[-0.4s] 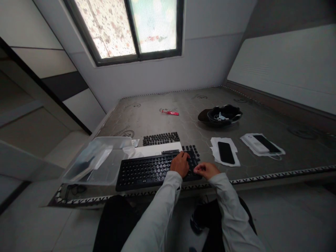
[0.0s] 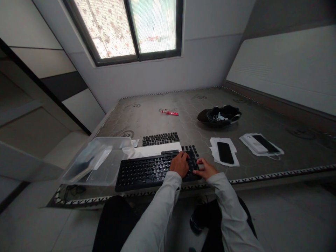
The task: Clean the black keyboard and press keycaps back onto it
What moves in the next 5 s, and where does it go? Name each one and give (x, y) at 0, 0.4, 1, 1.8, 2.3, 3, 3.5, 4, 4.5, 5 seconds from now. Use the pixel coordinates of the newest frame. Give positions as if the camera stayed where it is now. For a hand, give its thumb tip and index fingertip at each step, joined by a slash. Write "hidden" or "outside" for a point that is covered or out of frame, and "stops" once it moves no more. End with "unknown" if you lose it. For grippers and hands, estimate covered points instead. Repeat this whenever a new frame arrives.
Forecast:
small keyboard key part: hidden hidden hidden hidden hidden (199, 159) (197, 158) (199, 159) (201, 160) (188, 170)
left hand: (186, 161)/(189, 158) (186, 161)/(189, 158) (186, 161)/(189, 158) (186, 161)/(189, 158) (186, 161)/(189, 157) (186, 161)/(189, 157) (186, 161)/(189, 157) (185, 161)/(189, 157) (183, 157)/(187, 155) (172, 166)/(176, 165)
right hand: (194, 171)/(197, 165) (193, 171)/(197, 166) (194, 172)/(197, 167) (192, 165)/(198, 160) (191, 159)/(197, 160) (204, 159)/(204, 158) (199, 160)/(198, 156) (200, 160)/(200, 160) (202, 160)/(201, 160) (188, 171)/(188, 171)

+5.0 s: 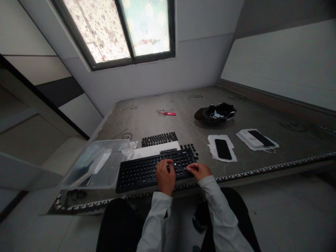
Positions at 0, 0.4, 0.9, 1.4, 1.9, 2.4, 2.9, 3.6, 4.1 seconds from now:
left hand: (170, 165)/(174, 163) (184, 175)/(184, 172) (183, 174)/(184, 171) (183, 169)/(183, 170) stops

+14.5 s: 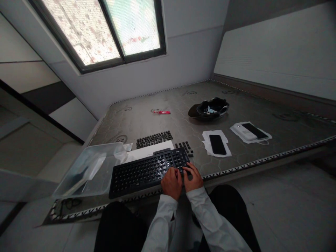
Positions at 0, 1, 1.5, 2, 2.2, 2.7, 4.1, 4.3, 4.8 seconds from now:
left hand: (178, 172)/(178, 173) (177, 179)/(178, 175) stops
right hand: (186, 170)/(183, 168) (188, 170)/(185, 166) (186, 171)/(184, 171) (188, 169)/(186, 168) (187, 169)/(186, 168) (188, 168)/(187, 169) (192, 156)/(192, 152) (191, 157)/(191, 153) (193, 157)/(194, 158)

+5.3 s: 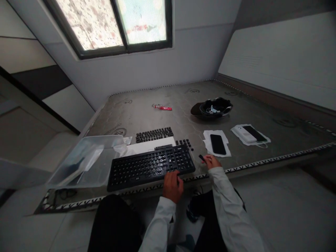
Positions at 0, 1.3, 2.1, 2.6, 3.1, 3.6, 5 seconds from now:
long black keycap: (202, 157) (183, 165) stops
left hand: (178, 178)/(180, 173) (178, 178)/(181, 174) (179, 170)/(180, 165) (179, 167)/(180, 165) (178, 169)/(179, 166) (179, 170)/(180, 166) (179, 165)/(178, 166)
right hand: (204, 157)/(204, 158) (184, 164)/(183, 164) stops

